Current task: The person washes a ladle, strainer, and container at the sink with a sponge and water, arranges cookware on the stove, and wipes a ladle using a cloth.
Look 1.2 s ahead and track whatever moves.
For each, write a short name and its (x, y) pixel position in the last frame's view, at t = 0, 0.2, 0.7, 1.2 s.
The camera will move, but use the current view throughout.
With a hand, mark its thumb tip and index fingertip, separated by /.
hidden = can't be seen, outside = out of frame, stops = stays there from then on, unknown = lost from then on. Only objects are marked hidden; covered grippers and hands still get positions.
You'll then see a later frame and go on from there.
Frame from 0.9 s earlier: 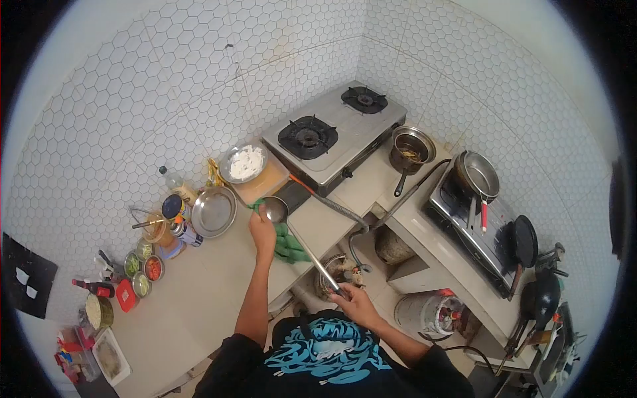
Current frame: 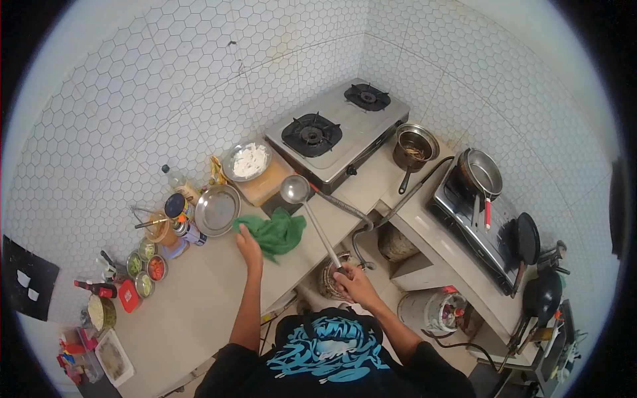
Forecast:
long steel ladle: (317, 225) (324, 230) (299, 240) (341, 240)
green cloth: (273, 233) (276, 235) (280, 244) (293, 243)
left hand: (241, 225)/(251, 228) (275, 247)/(264, 244) (273, 235)/(264, 231) (340, 229)/(341, 232)
right hand: (335, 276)/(331, 272) (338, 281)/(343, 273) (323, 285)/(323, 281) (365, 310)/(383, 293)

